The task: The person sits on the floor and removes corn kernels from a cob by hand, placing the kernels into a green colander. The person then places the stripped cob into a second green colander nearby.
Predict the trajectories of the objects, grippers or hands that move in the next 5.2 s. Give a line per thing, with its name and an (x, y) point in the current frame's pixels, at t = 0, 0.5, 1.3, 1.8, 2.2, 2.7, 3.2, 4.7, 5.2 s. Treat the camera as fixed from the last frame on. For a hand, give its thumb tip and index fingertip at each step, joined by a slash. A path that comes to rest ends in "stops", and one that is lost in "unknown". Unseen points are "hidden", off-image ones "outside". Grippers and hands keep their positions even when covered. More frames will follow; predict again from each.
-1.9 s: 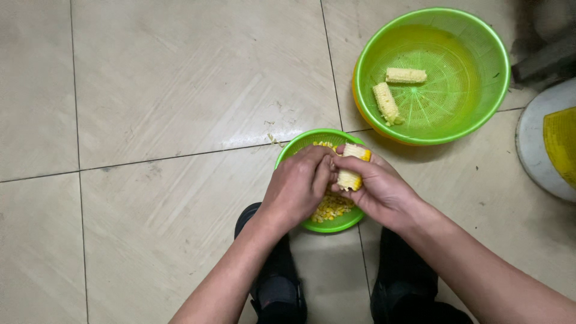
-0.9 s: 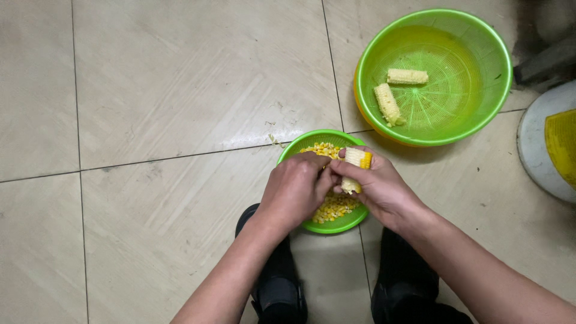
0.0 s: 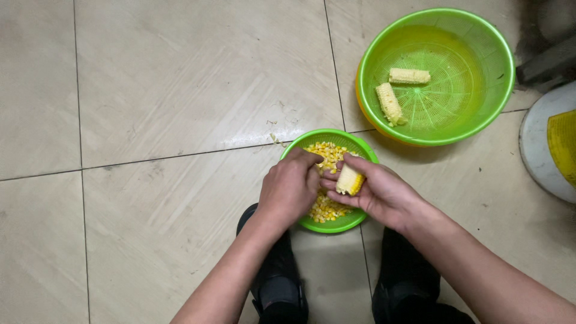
left hand: (313, 171)/(320, 163) (322, 174)/(325, 171) (337, 161)/(327, 173) (328, 167)/(335, 163) (330, 174)/(339, 167) (329, 175)/(334, 167) (318, 174)/(324, 169) (331, 174)/(336, 167) (329, 174)/(339, 165)
right hand: (340, 159)/(332, 168) (345, 153)/(333, 166) (341, 151)/(324, 162) (339, 160)/(337, 155) (328, 170)/(337, 161) (328, 172)/(337, 162) (343, 152)/(338, 170) (331, 166)/(333, 160) (330, 167)/(333, 162)

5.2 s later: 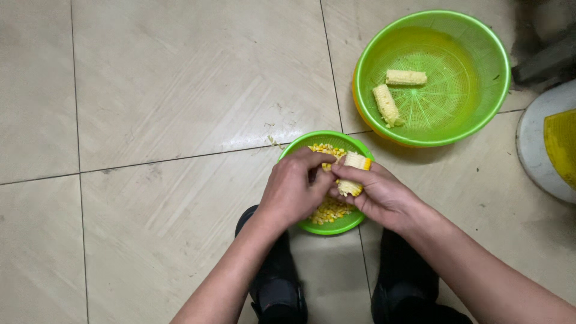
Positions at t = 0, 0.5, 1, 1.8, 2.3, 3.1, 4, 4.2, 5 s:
partly shelled corn cob: (354, 174) (355, 174) (354, 177) (347, 177) (346, 177) (345, 175) (346, 174) (345, 173) (341, 180)
left hand: (326, 174)/(337, 165) (332, 177)/(334, 171) (327, 176)/(329, 175) (340, 194)/(331, 189) (329, 188)/(326, 193) (337, 192)/(328, 191) (331, 187)/(328, 187) (328, 184)/(326, 187) (340, 165)/(329, 180)
right hand: (328, 168)/(331, 162) (329, 166)/(331, 164) (326, 174)/(330, 169) (339, 154)/(333, 165) (335, 155)/(328, 163) (343, 150)/(338, 154) (343, 149)/(336, 153) (344, 148)/(331, 155) (345, 153)/(326, 163)

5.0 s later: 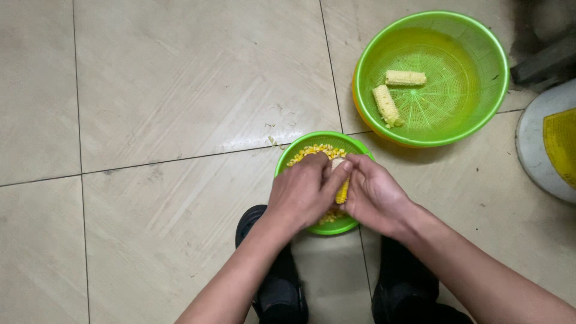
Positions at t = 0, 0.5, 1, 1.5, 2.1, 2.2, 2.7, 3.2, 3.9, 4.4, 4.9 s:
partly shelled corn cob: (341, 180) (346, 182) (355, 171) (353, 176) (352, 180) (348, 179) (347, 182) (351, 177) (357, 175) (350, 180) (347, 176)
left hand: (340, 165)/(329, 180) (336, 161)/(331, 174) (326, 171)/(332, 166) (327, 175)/(332, 172) (315, 177)/(315, 177) (321, 174)/(318, 175) (347, 170)/(333, 179) (336, 170)/(328, 173) (328, 177)/(337, 172) (323, 176)/(325, 175) (354, 182)/(336, 181)
right hand: (344, 153)/(326, 164) (344, 153)/(327, 159) (333, 164)/(336, 160) (324, 172)/(336, 161) (340, 154)/(334, 167) (347, 149)/(331, 168) (338, 153)/(325, 164) (339, 159)/(333, 161) (332, 177)/(342, 165) (344, 150)/(333, 168) (345, 151)/(323, 161)

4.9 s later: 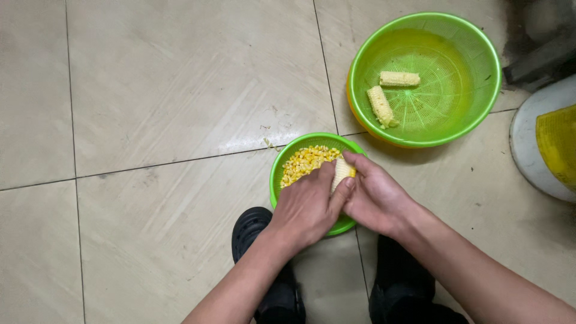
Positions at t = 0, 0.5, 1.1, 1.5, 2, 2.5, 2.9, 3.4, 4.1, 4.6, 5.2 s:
left hand: (350, 183)/(332, 182) (328, 164)/(323, 177) (317, 174)/(323, 168) (337, 183)/(334, 184) (336, 180)/(332, 180) (323, 174)/(317, 175) (339, 190)/(331, 187) (328, 183)/(326, 185) (326, 162)/(325, 175) (333, 163)/(328, 173) (323, 174)/(334, 166)
right hand: (341, 152)/(319, 162) (336, 153)/(320, 164) (340, 151)/(332, 167) (343, 142)/(329, 155) (347, 141)/(329, 147) (356, 135)/(330, 151) (352, 135)/(321, 149) (352, 137)/(323, 150) (349, 149)/(324, 160) (342, 149)/(322, 170) (327, 167)/(335, 161)

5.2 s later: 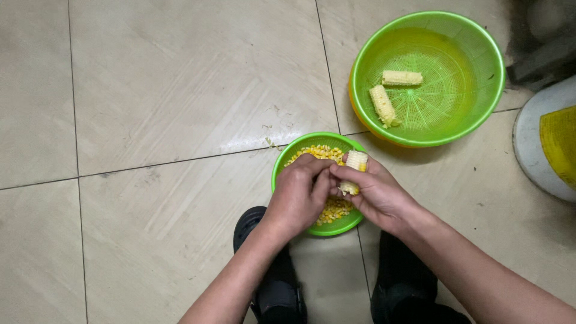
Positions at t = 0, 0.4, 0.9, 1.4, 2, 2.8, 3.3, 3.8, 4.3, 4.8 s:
partly shelled corn cob: (354, 172) (355, 172) (363, 178) (364, 179) (343, 178) (350, 176) (351, 177) (355, 180) (343, 177) (346, 179)
left hand: (325, 173)/(336, 166) (326, 173)/(334, 165) (312, 171)/(315, 165) (313, 186)/(327, 177) (346, 171)/(331, 184) (323, 171)/(330, 168) (328, 181)/(329, 172) (316, 179)/(321, 175) (353, 179)/(332, 188) (337, 174)/(329, 183)
right hand: (329, 167)/(337, 161) (331, 167)/(338, 162) (347, 152)/(343, 167) (357, 153)/(344, 167) (350, 151)/(333, 169) (329, 171)/(327, 170) (324, 173)/(330, 166) (331, 171)/(339, 170) (345, 148)/(319, 164) (343, 151)/(323, 167)

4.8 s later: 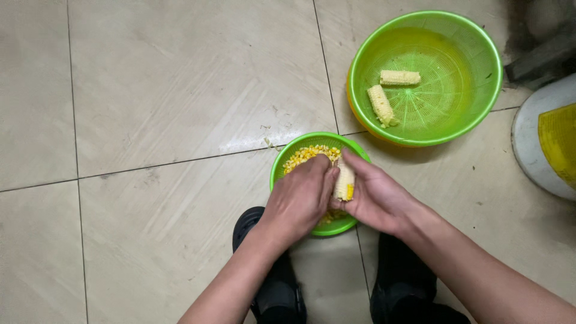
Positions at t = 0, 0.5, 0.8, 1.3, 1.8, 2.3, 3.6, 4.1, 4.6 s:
partly shelled corn cob: (345, 179) (355, 171) (356, 175) (352, 182) (347, 177) (348, 179) (355, 174) (416, 133) (353, 161)
left hand: (336, 174)/(328, 183) (328, 166)/(339, 168) (319, 169)/(326, 166) (322, 176)/(323, 175) (356, 186)/(333, 192) (337, 183)/(330, 189) (332, 179)/(335, 175) (317, 162)/(318, 160) (319, 163)/(321, 161)
right hand: (342, 151)/(322, 167) (331, 166)/(338, 163) (331, 167)/(338, 167) (338, 155)/(335, 169) (344, 146)/(323, 160) (343, 151)/(327, 160) (331, 178)/(339, 165) (383, 128)/(389, 124) (326, 178)/(334, 160)

